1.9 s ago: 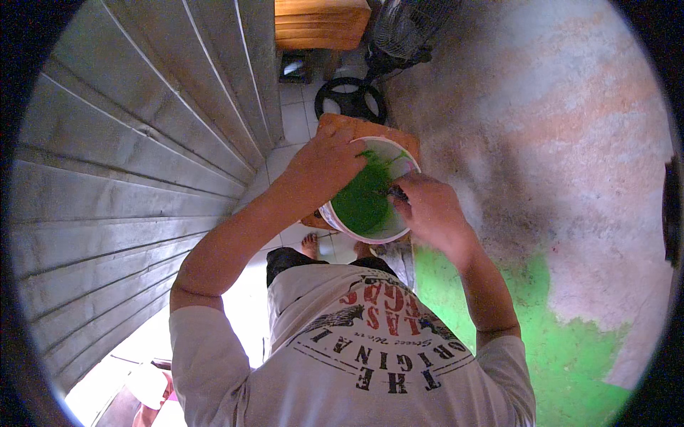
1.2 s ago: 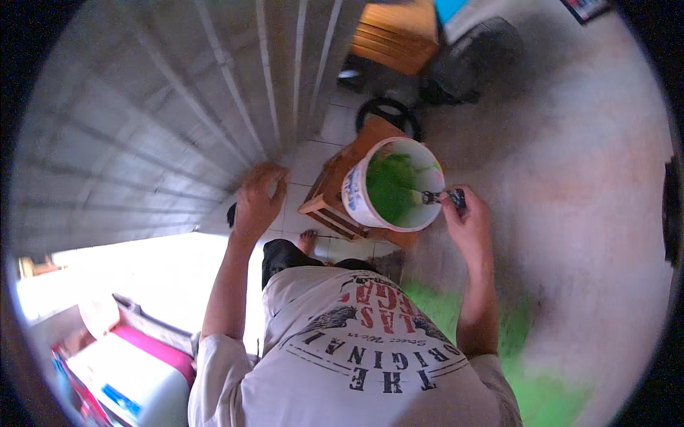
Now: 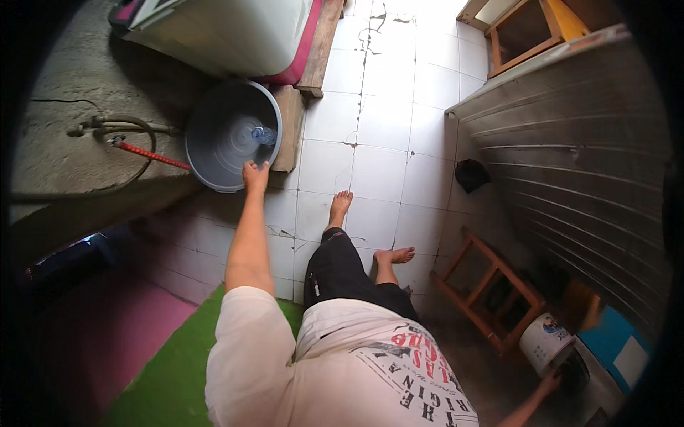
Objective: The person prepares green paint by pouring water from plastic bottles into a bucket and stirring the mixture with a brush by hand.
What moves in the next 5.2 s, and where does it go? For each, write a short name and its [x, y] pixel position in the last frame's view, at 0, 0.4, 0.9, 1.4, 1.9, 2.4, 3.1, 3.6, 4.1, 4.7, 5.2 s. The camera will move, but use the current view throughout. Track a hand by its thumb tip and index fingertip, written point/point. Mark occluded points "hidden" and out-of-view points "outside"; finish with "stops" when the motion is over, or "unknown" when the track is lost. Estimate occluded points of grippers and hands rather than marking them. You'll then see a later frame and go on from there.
clear plastic water bottle: [263, 136] [263, 135] [253, 129] [239, 98] [570, 211] [580, 336] [572, 326] [570, 326] [569, 327] [581, 310] [541, 271]
black-handled stirring spatula: hidden hidden hidden hidden [547, 376] [547, 379] [543, 370] [542, 371] [543, 371] [543, 354] [542, 355]
left hand: [266, 162]/[251, 161] [273, 142]/[251, 134] [263, 129]/[247, 128] [239, 93]/[225, 88] [575, 224]/[590, 190] [571, 351]/[583, 343] [565, 337]/[571, 329] [563, 336]/[571, 329] [563, 335]/[572, 331] [573, 319]/[590, 311] [532, 271]/[548, 245]
right hand: [556, 363]/[560, 370] [560, 370]/[557, 375] [549, 383]/[545, 384] [541, 380]/[536, 389] [546, 384]/[544, 384] [543, 387]/[544, 387] [541, 379]/[536, 380] [541, 380]/[533, 381] [542, 380]/[534, 381] [543, 355]/[541, 357] [543, 355]/[544, 353]

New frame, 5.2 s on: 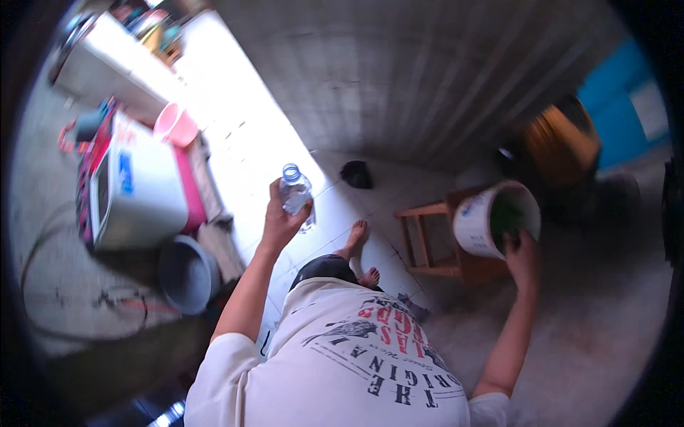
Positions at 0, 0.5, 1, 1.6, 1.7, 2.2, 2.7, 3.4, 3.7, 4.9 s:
clear plastic water bottle: [297, 197] [215, 262] [182, 286] [202, 274] [201, 273] [198, 271] [198, 271] hidden hidden hidden
black-handled stirring spatula: [513, 235] [537, 224] hidden hidden hidden hidden hidden [524, 252] [523, 244] [504, 225]
left hand: [311, 203]/[289, 179] [228, 253]/[210, 256] [190, 279]/[184, 291] [207, 273]/[200, 282] [208, 272]/[199, 281] [193, 276]/[191, 292] [215, 257]/[219, 261] [502, 191]/[511, 184] [525, 198]/[535, 201] [516, 196]/[521, 188]
right hand: [510, 235]/[517, 231] [527, 223]/[537, 216] [562, 228]/[570, 228] [551, 224]/[563, 223] [552, 228]/[564, 227] [572, 235]/[577, 233] [547, 251]/[561, 249] [523, 254]/[529, 252] [523, 246]/[529, 247] [500, 228]/[507, 230]

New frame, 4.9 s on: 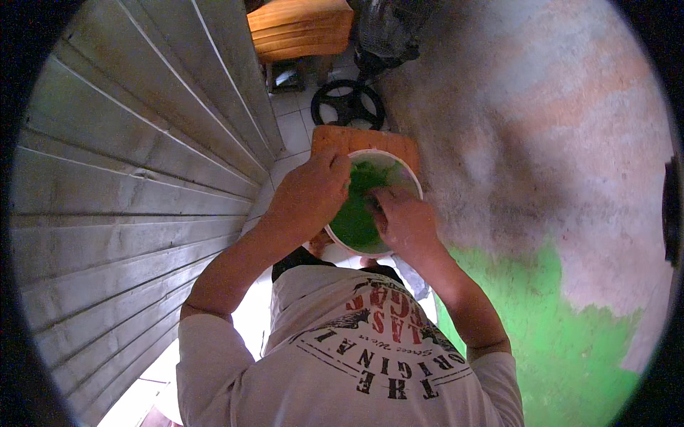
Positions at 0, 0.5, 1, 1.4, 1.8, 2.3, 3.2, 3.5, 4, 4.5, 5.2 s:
black-handled stirring spatula: [373, 201] [389, 198] [392, 214] [379, 191] [395, 211] [364, 206] [376, 199] [382, 217] [383, 194] [359, 214] [363, 204]
right hand: [374, 211]/[380, 198] [389, 207]/[395, 194] [392, 224]/[399, 213] [384, 198]/[388, 184] [399, 220]/[410, 212] [365, 217]/[372, 206] [375, 207]/[383, 197] [385, 224]/[394, 213] [384, 199]/[387, 185] [365, 225]/[366, 210] [367, 214]/[371, 200]

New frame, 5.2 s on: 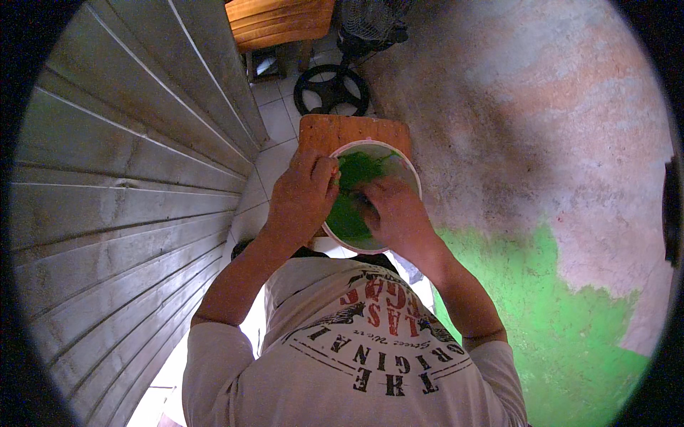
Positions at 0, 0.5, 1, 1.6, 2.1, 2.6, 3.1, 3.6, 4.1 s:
black-handled stirring spatula: [358, 195] [390, 195] [366, 207] [377, 186] [368, 220] [400, 185] [395, 189] [413, 200] [405, 209]
left hand: [333, 183]/[330, 166] [331, 183]/[329, 166] [334, 180]/[330, 160] [333, 180]/[331, 164] [333, 178]/[331, 162] [339, 178]/[334, 161] [332, 175]/[325, 161] [362, 187]/[359, 172] [357, 177]/[356, 165]
right hand: [363, 206]/[367, 191] [389, 207]/[398, 196] [373, 216]/[377, 202] [385, 196]/[386, 177] [380, 229]/[377, 215] [410, 197]/[419, 184] [412, 200]/[420, 192] [429, 207]/[437, 210] [421, 220]/[428, 213]

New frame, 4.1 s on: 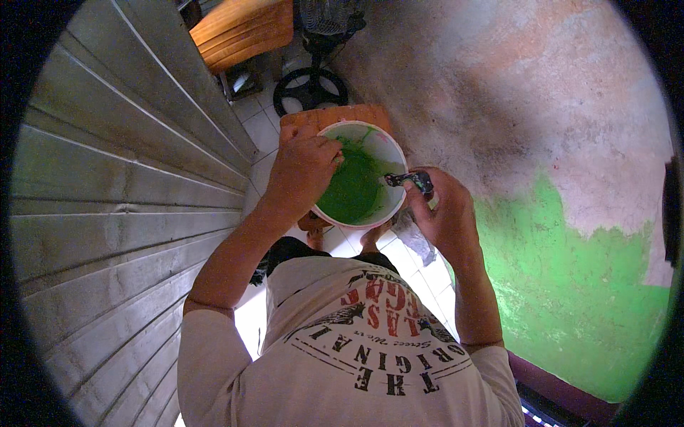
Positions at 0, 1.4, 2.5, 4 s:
black-handled stirring spatula: [393, 179] [427, 156] [256, 276] hidden
left hand: [341, 160]/[338, 148] [265, 322]/[264, 324] [296, 356]/[294, 356] [281, 325]/[278, 326]
right hand: [410, 187]/[417, 179] [493, 185]/[485, 170] [258, 276]/[257, 271] [322, 286]/[320, 280]

